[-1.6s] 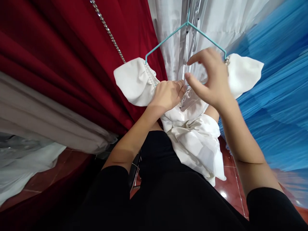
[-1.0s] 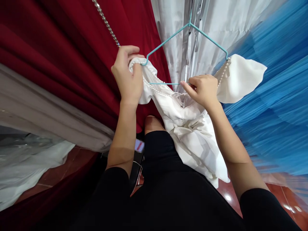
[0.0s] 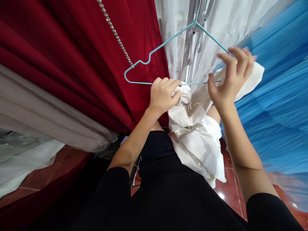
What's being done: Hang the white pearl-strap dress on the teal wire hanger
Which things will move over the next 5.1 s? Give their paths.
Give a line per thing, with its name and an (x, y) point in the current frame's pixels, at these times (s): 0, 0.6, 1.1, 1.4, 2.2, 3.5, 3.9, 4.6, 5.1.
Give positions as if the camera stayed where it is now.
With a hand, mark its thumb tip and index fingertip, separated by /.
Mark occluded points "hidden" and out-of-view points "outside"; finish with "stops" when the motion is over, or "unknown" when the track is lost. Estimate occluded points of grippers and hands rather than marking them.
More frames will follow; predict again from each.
teal wire hanger: (192, 56) (186, 56) (194, 56) (196, 56) (198, 56) (191, 57) (192, 57) (192, 55) (186, 55)
left hand: (177, 89)/(180, 86) (170, 91)/(180, 83) (174, 93)/(183, 84) (154, 98)/(156, 97) (185, 71)/(187, 69) (186, 82)/(178, 91) (187, 83)/(179, 90) (144, 64)/(148, 50) (130, 84)/(130, 82)
right hand: (209, 73)/(213, 59) (223, 91)/(225, 95) (195, 83)/(194, 86) (198, 85)/(197, 88) (198, 87)/(197, 90) (262, 65)/(272, 44) (218, 62)/(215, 51) (188, 78)/(194, 91) (182, 77)/(190, 92)

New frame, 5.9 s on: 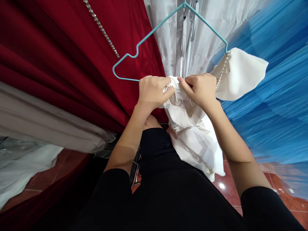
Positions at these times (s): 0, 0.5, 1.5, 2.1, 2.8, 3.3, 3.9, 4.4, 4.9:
white pearl-strap dress: (193, 123) (190, 122) (190, 129) (187, 129) (187, 128) (188, 127) (187, 126) (187, 123) (188, 122)
left hand: (171, 86)/(169, 90) (171, 84)/(170, 87) (170, 84)/(170, 84) (115, 85)/(107, 80) (109, 45)/(111, 33) (136, 46)/(140, 46) (178, 86)/(179, 87) (178, 84)/(180, 86) (175, 85)/(177, 86)
right hand: (179, 76)/(188, 91) (225, 62)/(224, 42) (187, 76)/(188, 83) (188, 75)/(192, 85) (187, 76)/(189, 87) (187, 76)/(188, 83) (189, 81)/(190, 87) (245, 78)/(241, 74) unknown

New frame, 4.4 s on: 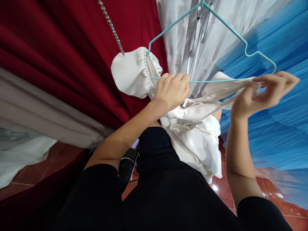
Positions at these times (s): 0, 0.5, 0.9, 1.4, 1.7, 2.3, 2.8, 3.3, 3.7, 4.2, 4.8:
white pearl-strap dress: (192, 124) (191, 123) (191, 122) (190, 122) (188, 122) (189, 122) (197, 129) (197, 126) (196, 125) (195, 128) (193, 130)
teal wire hanger: (199, 46) (198, 48) (198, 47) (195, 46) (196, 44) (193, 45) (186, 45) (191, 45) (189, 44) (194, 47) (201, 48)
left hand: (185, 84)/(186, 87) (182, 85)/(184, 87) (183, 85)/(185, 86) (184, 84)/(185, 81) (168, 70)/(176, 58) (112, 44)/(125, 45) (161, 93)/(166, 92) (173, 84)/(182, 78) (168, 82)/(181, 79) (175, 85)/(187, 79) (149, 96)/(151, 89)

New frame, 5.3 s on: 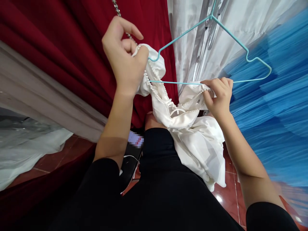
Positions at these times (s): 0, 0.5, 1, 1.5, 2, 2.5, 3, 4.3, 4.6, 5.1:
white pearl-strap dress: (190, 130) (193, 131) (200, 125) (197, 126) (191, 125) (196, 130) (199, 127) (198, 132) (193, 131) (195, 132)
teal wire hanger: (206, 55) (208, 55) (200, 54) (201, 52) (204, 54) (198, 53) (197, 52) (203, 54) (205, 53) (207, 54)
left hand: (145, 49)/(139, 40) (189, 88)/(196, 86) (181, 87)/(191, 86) (182, 86)/(193, 81) (140, 48)/(138, 34) (172, 95)/(177, 93) (181, 86)/(190, 83) (175, 101)/(179, 96) (134, 76)/(127, 78) (187, 68)/(185, 58)
right hand: (205, 88)/(201, 87) (207, 90)/(203, 86) (283, 68)/(295, 50) (197, 82)/(195, 80) (195, 84)/(192, 83) (193, 83)/(190, 83) (228, 76)/(233, 57) (207, 87)/(199, 82) (211, 87)/(201, 81) (206, 91)/(200, 83)

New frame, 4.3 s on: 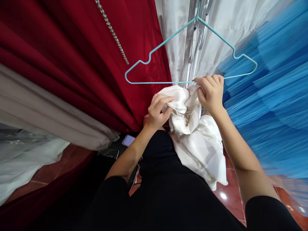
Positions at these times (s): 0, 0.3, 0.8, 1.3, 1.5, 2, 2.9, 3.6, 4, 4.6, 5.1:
white pearl-strap dress: (195, 132) (190, 130) (192, 131) (193, 125) (195, 125) (192, 127) (188, 125) (197, 128) (198, 127) (196, 131) (195, 131)
left hand: (170, 103)/(173, 97) (126, 79)/(119, 83) (177, 69)/(174, 59) (177, 86)/(187, 86) (178, 88)/(188, 87) (178, 88)/(188, 86) (116, 75)/(114, 62) (178, 86)/(173, 90) (174, 85)/(170, 89) (175, 85)/(172, 92) (162, 92)/(168, 87)
right hand: (200, 86)/(192, 81) (205, 86)/(194, 81) (200, 90)/(193, 82) (265, 76)/(271, 76) (273, 58)/(285, 59) (199, 69)/(202, 62) (181, 79)/(195, 90) (206, 74)/(202, 70) (258, 53)/(245, 46) (202, 90)/(200, 80) (203, 79)/(210, 88)

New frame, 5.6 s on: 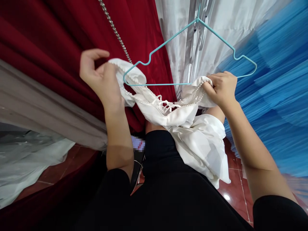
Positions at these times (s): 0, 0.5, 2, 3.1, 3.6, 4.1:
white pearl-strap dress: (190, 130) (194, 129) (191, 125) (198, 126) (198, 128) (196, 131)
teal wire hanger: (193, 55) (196, 54) (194, 55) (194, 54) (188, 55) (187, 53)
left hand: (111, 64)/(106, 57) (187, 86)/(192, 84) (145, 66)/(151, 49) (174, 88)/(177, 89) (171, 87)/(175, 89) (170, 88)/(176, 86)
right hand: (203, 81)/(210, 89) (203, 83)/(206, 90) (190, 78)/(193, 89) (231, 66)/(228, 53) (254, 84)/(248, 83) (195, 74)/(199, 83)

